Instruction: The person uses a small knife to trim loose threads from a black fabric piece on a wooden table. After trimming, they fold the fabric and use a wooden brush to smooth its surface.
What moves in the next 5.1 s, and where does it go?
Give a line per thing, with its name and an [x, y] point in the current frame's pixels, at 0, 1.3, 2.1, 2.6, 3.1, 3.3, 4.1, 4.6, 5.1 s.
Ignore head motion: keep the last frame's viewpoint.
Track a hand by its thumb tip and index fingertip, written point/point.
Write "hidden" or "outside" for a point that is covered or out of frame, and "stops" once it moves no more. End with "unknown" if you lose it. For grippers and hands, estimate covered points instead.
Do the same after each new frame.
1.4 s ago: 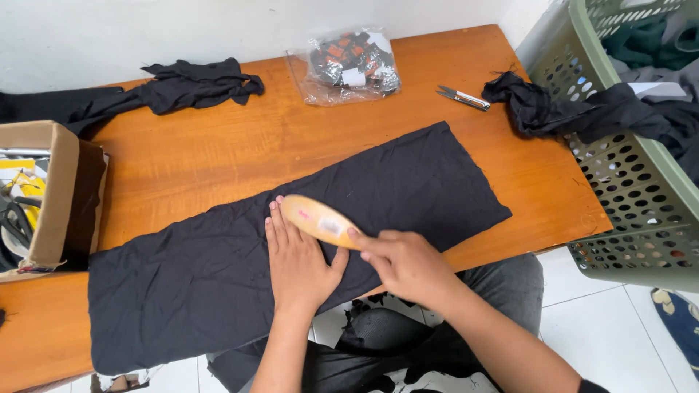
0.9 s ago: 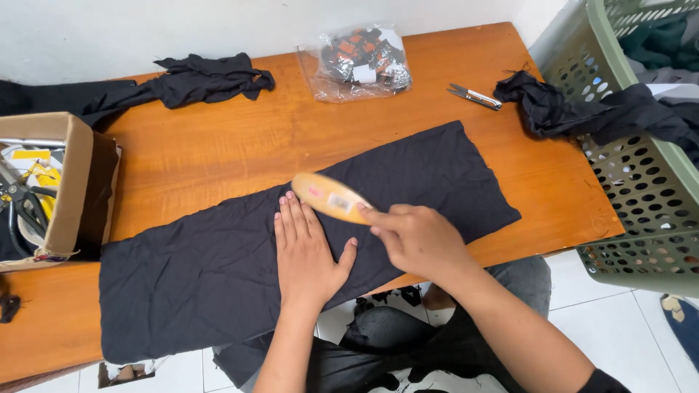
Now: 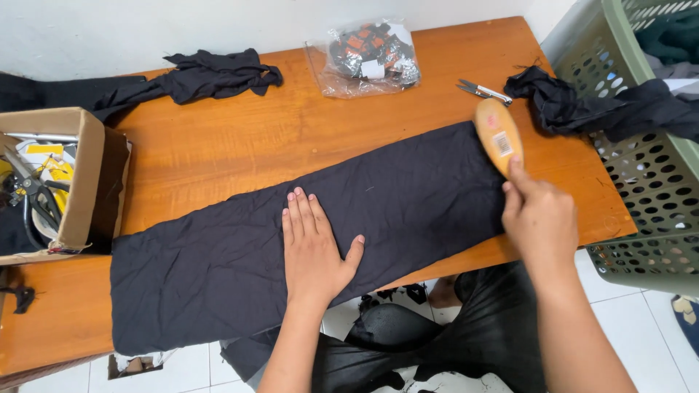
wooden brush with black bristles: [503, 146] [523, 153] [508, 173] stops
left hand: [360, 235]/[311, 195] [368, 241]/[309, 195] [370, 248]/[308, 199] stops
right hand: [512, 190]/[511, 161] [536, 183]/[526, 176] [412, 179]/[405, 181] [370, 178]/[363, 175] [377, 169]/[369, 170] [385, 170]/[379, 169] [362, 166]/[357, 166] [358, 188]/[355, 189] [343, 152]/[339, 149]

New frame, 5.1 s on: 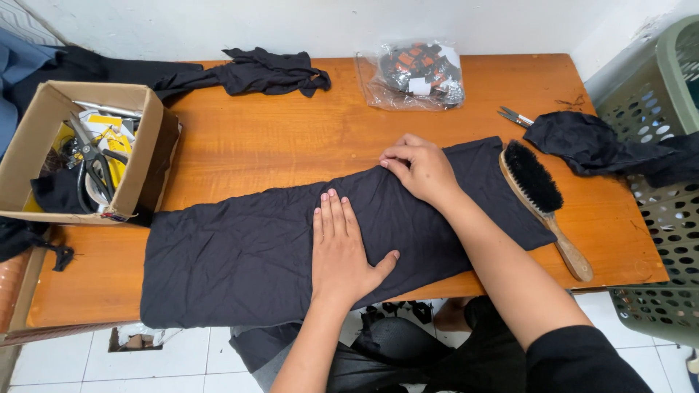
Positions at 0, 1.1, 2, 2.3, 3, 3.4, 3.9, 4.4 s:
wooden brush with black bristles: [543, 203] [543, 203] [543, 203] [543, 203] [552, 216] [577, 217] [603, 242] [584, 224]
left hand: [398, 259]/[344, 201] [398, 258]/[345, 201] [401, 249]/[350, 196] [403, 249]/[357, 195] [435, 277]/[428, 234] [416, 285]/[412, 238] [417, 285]/[394, 228] [418, 285]/[396, 229]
right hand: [386, 161]/[382, 157] [441, 139]/[440, 133] [622, 137]/[626, 141] [684, 290]/[680, 293] [579, 237]/[585, 243] [600, 260]/[601, 275] [595, 293]/[579, 301] [581, 274]/[573, 288]

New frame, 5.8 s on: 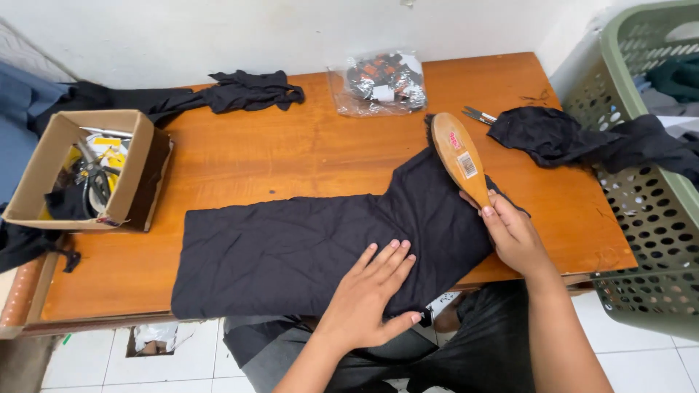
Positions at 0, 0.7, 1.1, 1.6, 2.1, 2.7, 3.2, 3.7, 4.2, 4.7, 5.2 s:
wooden brush with black bristles: [467, 167] [428, 305] [487, 211] [424, 227] [281, 164] [449, 151] [468, 159] [449, 160] [422, 174] [409, 218] [397, 277]
long black fabric piece: [352, 242] [355, 204] [342, 208] [301, 238] [318, 247] [397, 238] [404, 237] stops
left hand: [421, 313]/[415, 256] [312, 161]/[294, 114] [438, 295]/[438, 244] [360, 328]/[358, 317] [349, 320]/[335, 285] [362, 289]/[341, 275] [374, 292]/[314, 261] stops
right hand: [483, 208]/[465, 191] [471, 344]/[455, 347] [478, 260]/[487, 244] [436, 275]/[424, 267] [315, 177]/[300, 153] [453, 197]/[478, 164] [481, 192]/[506, 204] [468, 189]/[489, 205] [449, 200]/[457, 187] [442, 242]/[447, 227] [431, 282]/[431, 263]

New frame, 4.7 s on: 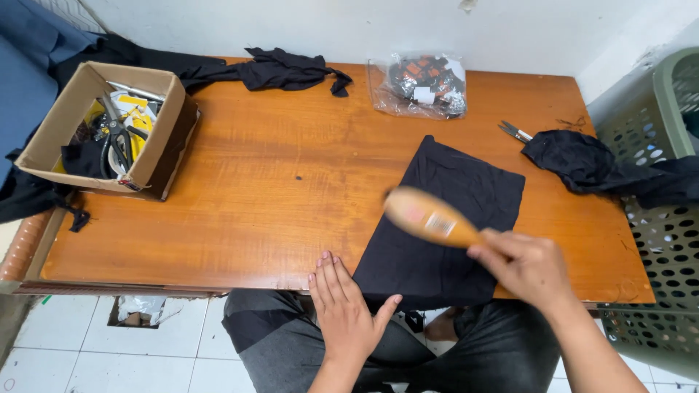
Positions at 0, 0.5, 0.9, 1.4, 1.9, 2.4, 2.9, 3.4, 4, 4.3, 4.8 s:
wooden brush with black bristles: [440, 225] [421, 282] [430, 229] [372, 256] [383, 240] [504, 154] [511, 176] [503, 146] [461, 178] [467, 219] [501, 201]
left hand: [400, 296]/[334, 259] [399, 295]/[335, 258] [401, 295]/[336, 258] [399, 296]/[344, 284] [402, 296]/[338, 261] [403, 299]/[338, 257] [387, 285]/[339, 254] stops
right hand: [474, 254]/[480, 239] [458, 292]/[459, 273] [438, 256]/[437, 242] [412, 255]/[398, 247] [411, 247]/[407, 245] [494, 206]/[524, 186] [538, 199]/[538, 192] [526, 166]/[524, 160] [493, 202]/[493, 186] [502, 241]/[500, 228] [531, 229]/[535, 216]

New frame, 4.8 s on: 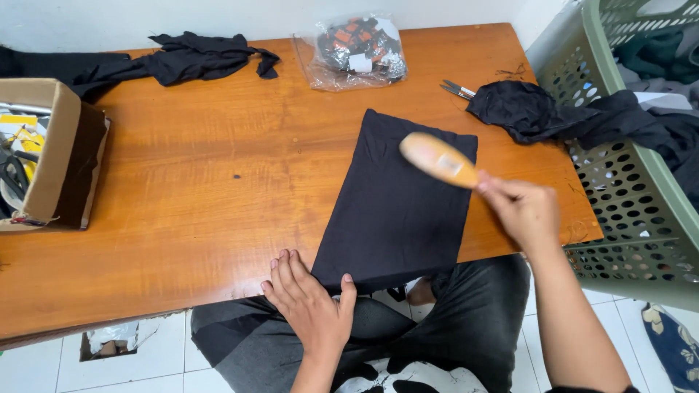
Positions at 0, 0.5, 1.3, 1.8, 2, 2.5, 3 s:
wooden brush with black bristles: [449, 166] [485, 187] [394, 151] [335, 190] [342, 144] [343, 146] outside
long black fabric piece: [391, 224] [391, 224] [391, 224] [391, 224] [389, 227] [388, 230] [222, 139]
left hand: [346, 274]/[291, 253] [347, 276]/[292, 254] [346, 278]/[293, 255] [344, 287]/[287, 266] [327, 318]/[280, 309] [320, 323]/[318, 318] [44, 257]/[52, 239]
right hand: [481, 191]/[483, 176] [520, 211]/[521, 196] [426, 164]/[425, 152] [363, 208]/[364, 154] [375, 155]/[358, 132] [376, 154]/[364, 140] [427, 35]/[427, 11]

